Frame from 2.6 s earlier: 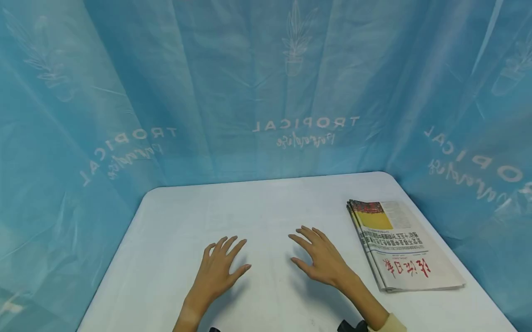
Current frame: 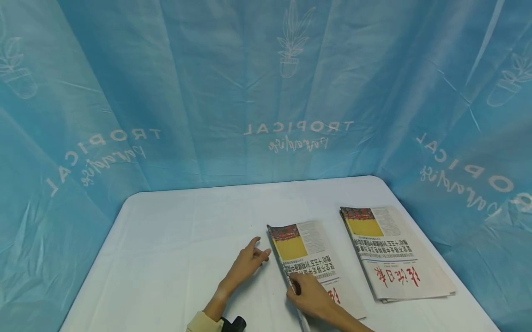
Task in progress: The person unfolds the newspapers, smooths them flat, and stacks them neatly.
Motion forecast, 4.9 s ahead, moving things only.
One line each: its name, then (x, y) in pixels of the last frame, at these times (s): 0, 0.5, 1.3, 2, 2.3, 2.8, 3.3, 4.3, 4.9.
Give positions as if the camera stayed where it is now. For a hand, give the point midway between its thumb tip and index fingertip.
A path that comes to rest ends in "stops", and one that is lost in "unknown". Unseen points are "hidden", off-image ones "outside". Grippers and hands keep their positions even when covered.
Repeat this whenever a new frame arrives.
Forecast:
Chinese newspaper: (314, 271) (291, 275) (269, 278) (256, 279) (257, 280) (257, 280) (257, 281) (256, 282) (252, 279)
left hand: (266, 244) (252, 244) (238, 248) (223, 248) (228, 237) (231, 239) (235, 242) (229, 238) (220, 243)
right hand: (293, 291) (264, 300) (257, 305) (285, 288) stops

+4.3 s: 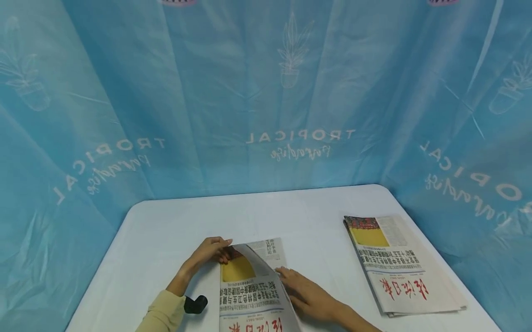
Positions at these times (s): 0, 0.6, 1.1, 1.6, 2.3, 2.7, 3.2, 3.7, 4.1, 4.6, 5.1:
left hand: (231, 246) (222, 252) (204, 268) (197, 260) (197, 265) (195, 271) (193, 271) (193, 271) (194, 270) (197, 269) (197, 267)
right hand: (280, 284) (279, 298) (297, 293) (310, 294) (309, 264) (314, 265) (312, 268) (313, 267) (313, 266) (313, 266) (307, 264)

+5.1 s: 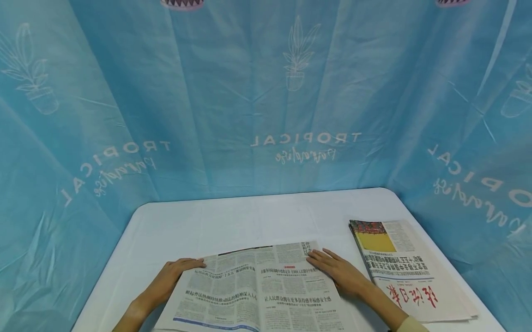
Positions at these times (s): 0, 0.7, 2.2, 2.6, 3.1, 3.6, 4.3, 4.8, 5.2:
Chinese newspaper: (258, 293) (261, 293) (260, 263) stops
right hand: (313, 269) (323, 273) (318, 253) (321, 261) (331, 286) stops

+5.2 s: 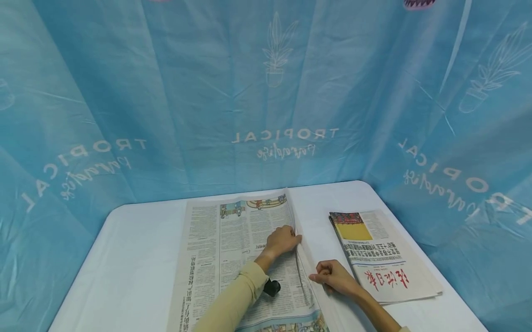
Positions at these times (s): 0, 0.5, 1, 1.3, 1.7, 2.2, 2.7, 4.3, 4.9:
Chinese newspaper: (244, 258) (245, 258) (250, 262) (252, 261) (256, 262) (251, 263) (238, 263) (231, 264) (229, 264)
Chinese newspaper: (382, 255) (382, 255) (382, 255) (382, 255) (382, 255) (382, 255) (390, 251) (404, 248) (403, 248)
stack of folded newspapers: (380, 256) (380, 256) (380, 256) (380, 256) (380, 256) (380, 256) (387, 254) (400, 252) (400, 252)
left hand: (296, 240) (293, 241) (270, 238) (250, 238) (224, 246) (185, 260) (157, 269) (81, 280) (80, 276)
right hand: (316, 279) (311, 267) (309, 263) (309, 262) (314, 260) (323, 257) (333, 255) (357, 254) (356, 250)

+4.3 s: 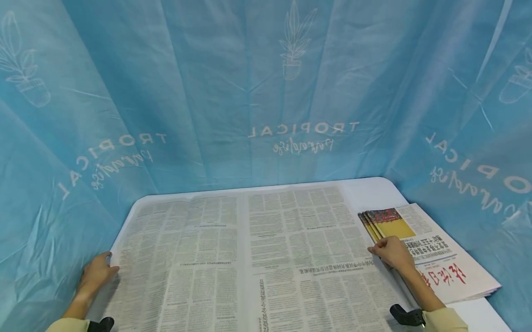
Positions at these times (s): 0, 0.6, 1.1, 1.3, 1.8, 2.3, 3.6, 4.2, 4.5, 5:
Chinese newspaper: (426, 251) (426, 251) (426, 251) (426, 251) (426, 251) (426, 251) (427, 254) (419, 256) (406, 259) (378, 268)
left hand: (109, 263) (109, 260) (109, 261) (107, 261) (114, 253) (205, 240) (296, 266) (291, 261) (291, 256) (293, 254)
right hand: (375, 254) (374, 250) (373, 250) (373, 249) (376, 249) (407, 253) (408, 267) (401, 265) (387, 276) (361, 283)

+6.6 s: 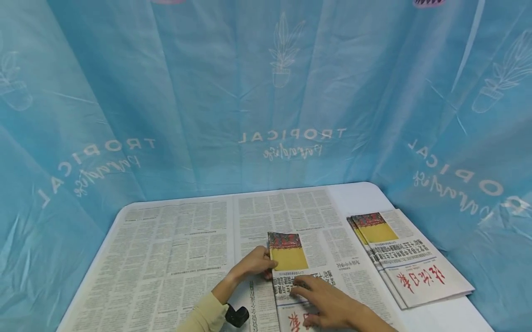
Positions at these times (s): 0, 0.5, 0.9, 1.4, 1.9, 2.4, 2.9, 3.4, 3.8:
Chinese newspaper: (304, 281) (261, 284) (259, 286) (260, 286) (260, 286) (263, 282) (257, 286) (254, 286) (249, 285)
left hand: (278, 266) (234, 265) (229, 247) (235, 245) (236, 248) (233, 244) (227, 239) (225, 249) (209, 256)

